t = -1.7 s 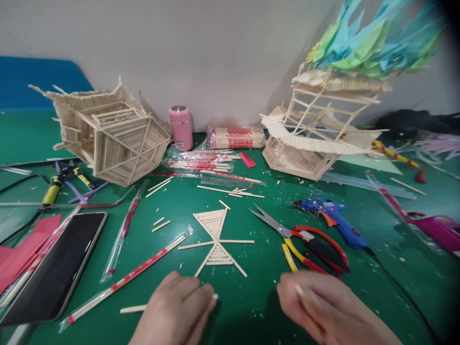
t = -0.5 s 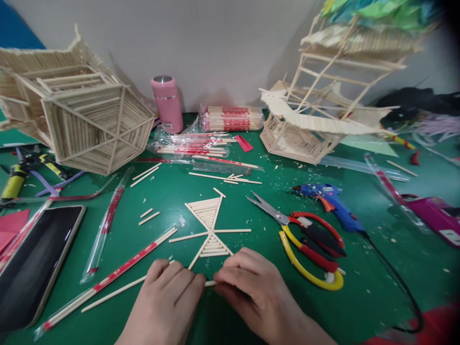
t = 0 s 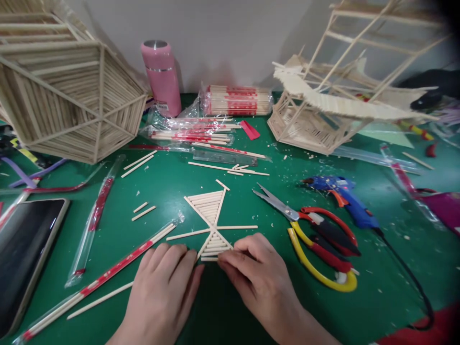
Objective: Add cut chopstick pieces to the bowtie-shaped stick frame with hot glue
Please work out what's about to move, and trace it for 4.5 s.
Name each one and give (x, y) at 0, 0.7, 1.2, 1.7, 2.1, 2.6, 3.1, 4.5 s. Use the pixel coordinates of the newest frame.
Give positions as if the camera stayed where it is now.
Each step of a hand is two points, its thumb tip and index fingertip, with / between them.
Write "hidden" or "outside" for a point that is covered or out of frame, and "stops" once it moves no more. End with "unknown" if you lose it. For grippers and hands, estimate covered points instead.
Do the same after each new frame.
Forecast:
right hand: (227, 258)/(217, 259) (223, 259)/(214, 258) (235, 259)/(230, 252) (242, 256)/(234, 255) (241, 256)/(234, 256) (240, 255)/(234, 256) (242, 257)/(234, 254) (248, 263)/(237, 257)

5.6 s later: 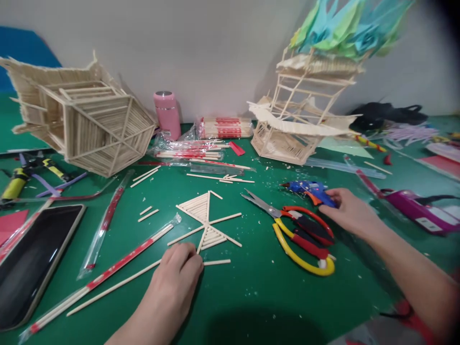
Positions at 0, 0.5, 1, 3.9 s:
blue hot glue gun: (324, 189) (355, 178) (282, 208) hidden
bowtie-shaped stick frame: (206, 223) (218, 224) stops
left hand: (197, 262)/(207, 263) (202, 261)/(212, 262) (204, 267)/(217, 264) (206, 263)/(209, 267)

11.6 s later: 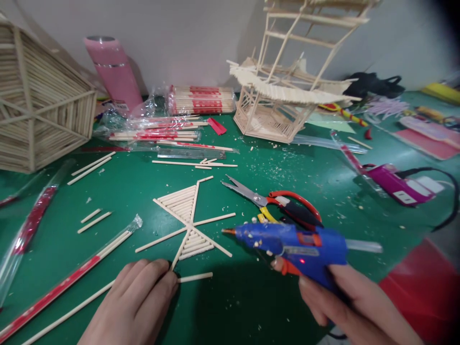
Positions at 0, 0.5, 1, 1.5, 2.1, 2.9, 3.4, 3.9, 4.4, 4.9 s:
short cut chopstick piece: (195, 277) (195, 277) (190, 288) (190, 255) (188, 257) (188, 258) (200, 253) stops
blue hot glue gun: (302, 251) (297, 209) (293, 177) stops

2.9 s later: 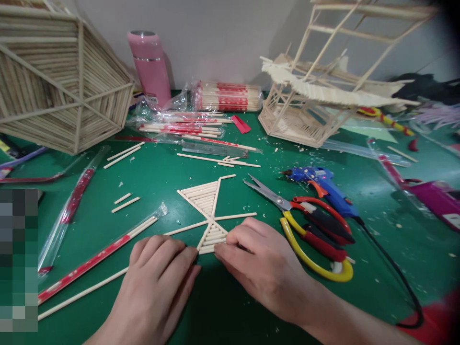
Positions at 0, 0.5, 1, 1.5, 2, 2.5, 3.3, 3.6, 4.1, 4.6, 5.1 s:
short cut chopstick piece: (209, 250) (220, 248) (221, 248) (221, 248) (221, 248) (220, 248) stops
left hand: (191, 265)/(201, 257) (196, 261)/(204, 257) (196, 258)/(206, 256) (197, 260)/(206, 256) (200, 257)/(203, 255) (198, 258)/(204, 254) (199, 259)/(204, 253) (198, 258)/(205, 254) (199, 256)/(206, 254) (200, 256)/(203, 258) (200, 259)/(199, 259)
right hand: (224, 251)/(218, 256) (239, 247)/(236, 237) (239, 243)/(238, 246) (240, 242)/(240, 244) (239, 242)/(244, 250) (239, 242)/(244, 250) stops

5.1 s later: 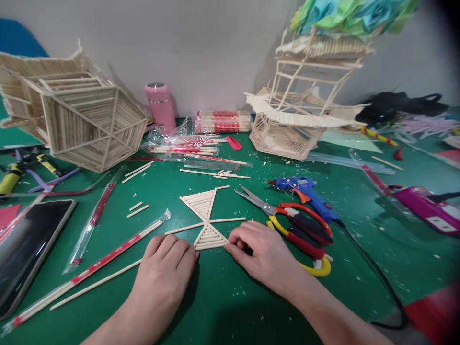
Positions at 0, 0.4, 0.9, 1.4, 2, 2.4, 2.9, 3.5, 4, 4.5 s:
left hand: (195, 251)/(196, 254) (195, 256)/(198, 251) (198, 257)/(199, 251) (194, 255)/(199, 251) (196, 251)/(196, 253) (195, 248)/(194, 253) (193, 252)/(195, 251) (194, 256)/(197, 249) (193, 254)/(194, 253) (195, 257)/(193, 265)

